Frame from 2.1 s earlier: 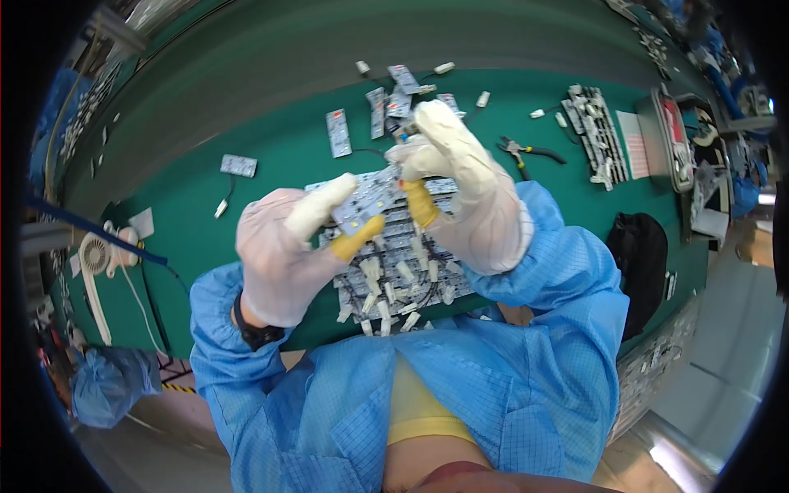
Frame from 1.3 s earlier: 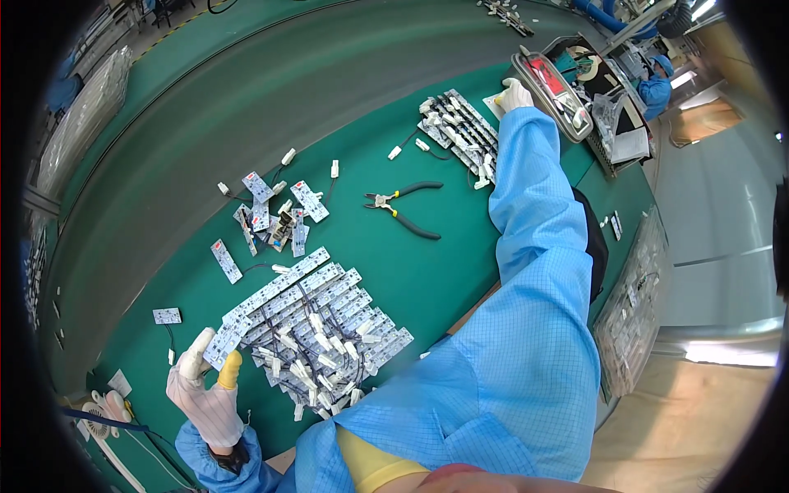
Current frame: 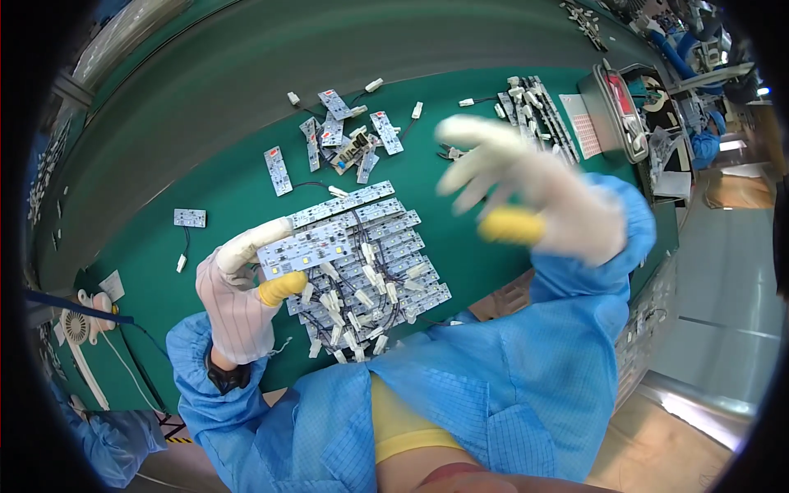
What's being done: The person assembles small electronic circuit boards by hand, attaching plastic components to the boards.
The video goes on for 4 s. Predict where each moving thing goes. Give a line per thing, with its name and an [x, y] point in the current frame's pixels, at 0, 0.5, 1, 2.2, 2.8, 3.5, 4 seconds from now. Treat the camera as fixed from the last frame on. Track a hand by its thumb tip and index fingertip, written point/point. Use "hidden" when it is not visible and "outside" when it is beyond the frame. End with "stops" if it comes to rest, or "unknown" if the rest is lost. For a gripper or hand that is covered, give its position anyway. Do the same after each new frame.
small LED circuit board with wire: [304, 250] [306, 231] [321, 221] [320, 230] [197, 200] stops
left hand: [311, 281]/[285, 222] [304, 273]/[270, 216] [308, 265]/[274, 209] [286, 258]/[270, 224] [173, 210]/[176, 190] stops
right hand: [491, 221]/[457, 126] [327, 255]/[303, 208] [337, 230]/[317, 179] [348, 230]/[340, 205] [544, 125]/[553, 87] [540, 173]/[547, 156] [561, 165]/[561, 159]

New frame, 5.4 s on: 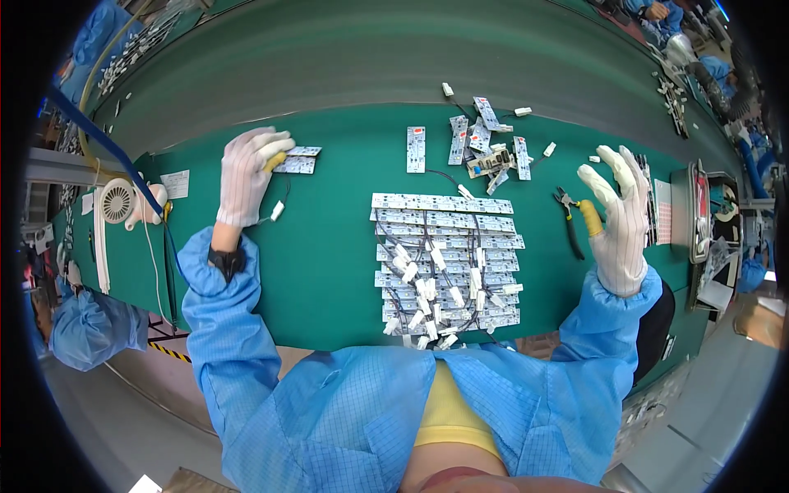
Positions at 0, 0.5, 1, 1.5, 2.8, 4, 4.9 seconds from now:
small LED circuit board with wire: [302, 152] [288, 159] stops
small LED circuit board with wire: [415, 149] [416, 167] [416, 189] [430, 191] [393, 187] [456, 205] [453, 207]
left hand: [278, 156]/[287, 143] [353, 165]/[369, 123] [426, 191]/[414, 137] [437, 206]/[429, 153] [389, 185]/[403, 152] [428, 245]/[416, 184] [422, 234]/[416, 174]
right hand: [594, 204]/[589, 172] [424, 158]/[410, 154] [471, 219]/[526, 92] [488, 193]/[527, 136] [652, 186]/[662, 187] [494, 219]/[478, 173] [484, 238]/[483, 172]

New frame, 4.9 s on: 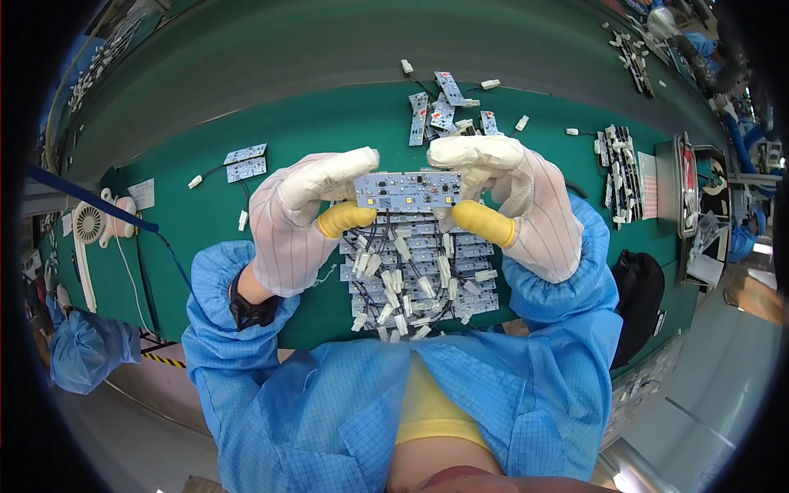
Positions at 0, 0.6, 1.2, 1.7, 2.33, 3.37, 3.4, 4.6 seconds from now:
small LED circuit board with wire: [408, 191] [386, 156] [239, 142] stops
small LED circuit board with wire: [443, 112] hidden hidden [466, 76] [438, 165] [431, 151] [436, 154] [463, 146]
left hand: [377, 222]/[366, 158] [347, 171]/[345, 129] [169, 164]/[181, 120] [328, 176]/[344, 139] [436, 199]/[440, 137] [417, 190]/[421, 134] [418, 190]/[421, 135] [427, 183]/[446, 141]
right hand: [443, 224]/[439, 149] [469, 162]/[447, 113] [438, 116]/[407, 108] [467, 91]/[454, 83] [475, 206]/[571, 82] [474, 169]/[459, 118] [474, 166]/[461, 118] [471, 179]/[454, 149]

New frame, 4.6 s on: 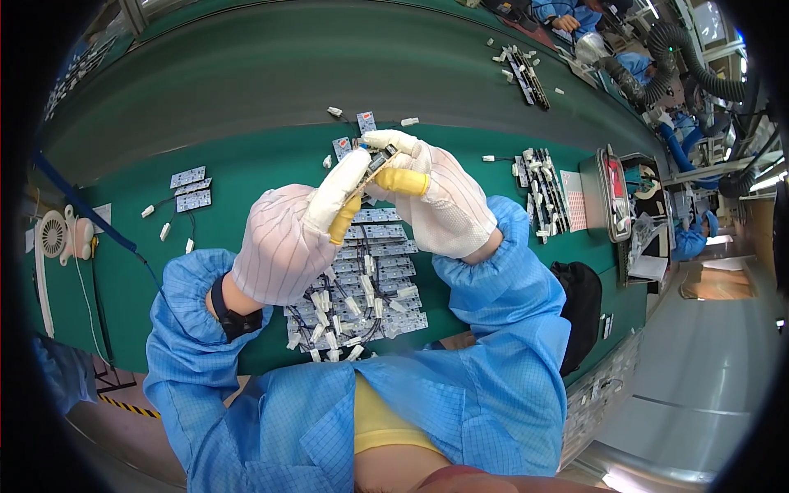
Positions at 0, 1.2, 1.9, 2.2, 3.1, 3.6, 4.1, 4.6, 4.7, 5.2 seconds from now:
small LED circuit board with wire: [371, 173] [252, 182] [322, 219] [337, 214] [329, 209] [330, 208] [329, 205] [314, 213] [319, 214] [327, 219]
left hand: [342, 206]/[352, 167] [229, 204]/[224, 170] [312, 241]/[318, 177] [324, 242]/[312, 189] [311, 246]/[302, 192] [311, 246]/[300, 188] [315, 237]/[300, 188] [302, 247]/[316, 218] [302, 241]/[308, 204] [307, 244]/[302, 211]
right hand: [383, 204]/[365, 176] [574, 172]/[576, 162] [415, 240]/[398, 165] [354, 225]/[344, 191] [366, 230]/[356, 181] [364, 237]/[357, 183] [364, 232]/[359, 177] [351, 236]/[347, 207] [349, 240]/[346, 199] [392, 253]/[400, 182]

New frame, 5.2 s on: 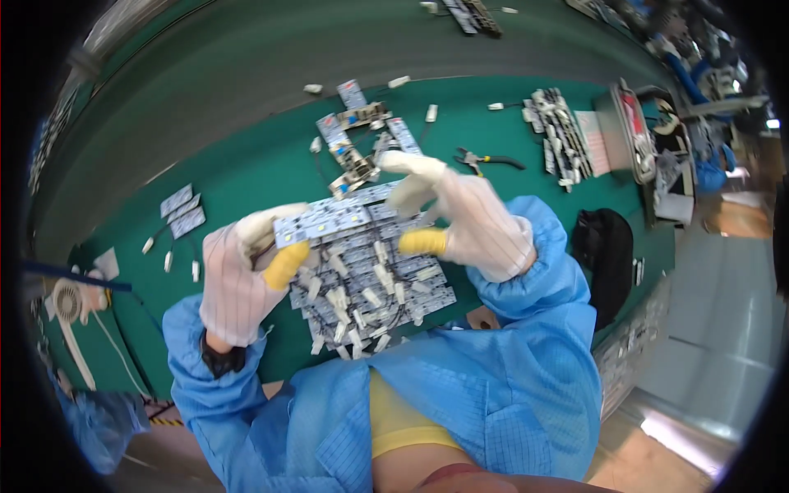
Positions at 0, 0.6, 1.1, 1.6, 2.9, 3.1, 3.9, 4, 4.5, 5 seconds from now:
small LED circuit board with wire: [322, 223] [363, 235] [363, 254] [363, 250] [332, 245] [253, 185] [176, 190] stops
small LED circuit board with wire: [351, 160] [351, 160] [351, 160] [351, 160] [351, 160] [351, 160] [347, 176] [326, 227] [310, 248] [322, 227]
black and yellow cutting pliers: [478, 163] [487, 174] [408, 248] [493, 172] stops
left hand: [309, 247]/[296, 213] [350, 265]/[332, 229] [350, 287]/[338, 241] [352, 280]/[339, 231] [302, 260]/[285, 230] [226, 201]/[228, 174] [248, 256]/[213, 173] [315, 295]/[274, 196] [320, 289]/[287, 243] [317, 287]/[307, 248]
right hand: [407, 236]/[402, 154] [489, 192]/[490, 169] [423, 267]/[427, 213] [487, 197]/[498, 142] [355, 241]/[342, 227] [369, 234]/[356, 172] [384, 146]/[366, 128] [360, 199]/[344, 177] [354, 234]/[360, 156] [347, 214]/[362, 144]

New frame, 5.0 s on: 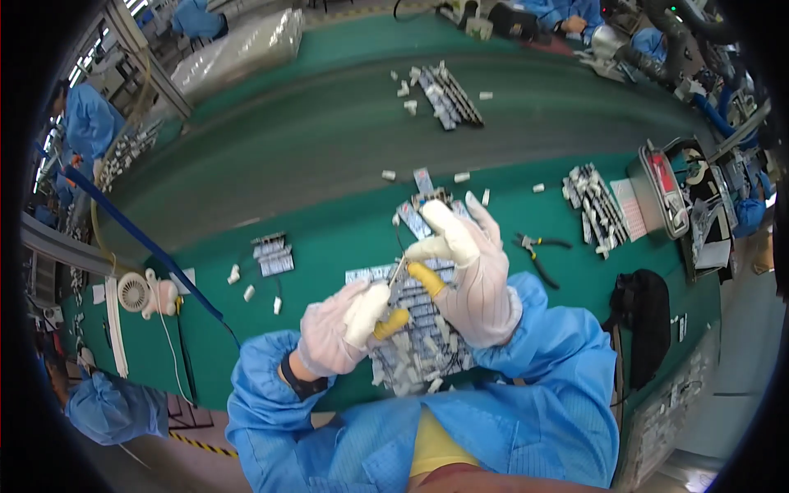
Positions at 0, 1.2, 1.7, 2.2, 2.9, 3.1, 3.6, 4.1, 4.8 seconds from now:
small LED circuit board with wire: [397, 277] [408, 263] [421, 259] [419, 265] [313, 261] [320, 261] [335, 275] [339, 281] [357, 274]
left hand: [387, 324]/[384, 291] [401, 282]/[384, 253] [391, 287]/[390, 268] [393, 293]/[393, 271] [304, 265]/[300, 244] [310, 264]/[304, 243] [326, 284]/[317, 261] [331, 287]/[327, 270] [344, 283]/[347, 270]
right hand: [417, 269]/[433, 217] [445, 252]/[464, 186] [449, 260]/[461, 197] [446, 257]/[461, 196] [687, 221]/[678, 195] [672, 235]/[679, 236] [679, 235]/[697, 236] [594, 120]/[589, 93] [388, 113]/[417, 62]

